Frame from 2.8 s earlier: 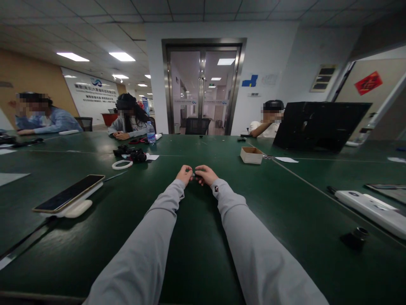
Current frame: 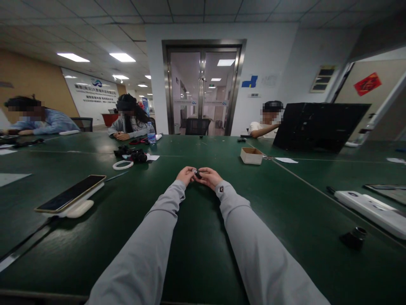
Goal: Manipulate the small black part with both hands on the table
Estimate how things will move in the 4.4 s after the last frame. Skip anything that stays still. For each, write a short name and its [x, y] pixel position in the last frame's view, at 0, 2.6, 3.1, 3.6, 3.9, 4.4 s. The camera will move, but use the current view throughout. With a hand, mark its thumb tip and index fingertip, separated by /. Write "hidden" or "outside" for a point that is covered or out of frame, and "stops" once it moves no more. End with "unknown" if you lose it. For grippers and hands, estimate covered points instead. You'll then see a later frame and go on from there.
small black part with metal ring: [197, 174] hidden hidden [56, 228] stops
small black part with metal ring: [355, 238] [280, 208] [221, 186] [209, 180] [197, 175] [197, 175]
right hand: [199, 174]/[200, 170] [279, 212]/[272, 207] [221, 192]/[218, 187] [207, 184]/[206, 180] [192, 180]/[193, 177] [194, 178]/[194, 173]

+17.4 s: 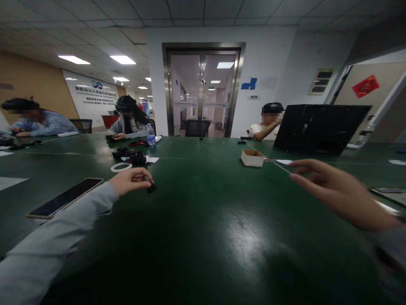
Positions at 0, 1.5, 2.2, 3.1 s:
small black part with metal ring: [150, 186] [196, 172] stops
left hand: [152, 185]/[152, 179] [194, 169]/[191, 170] [192, 168]/[190, 174] [191, 167]/[189, 177]

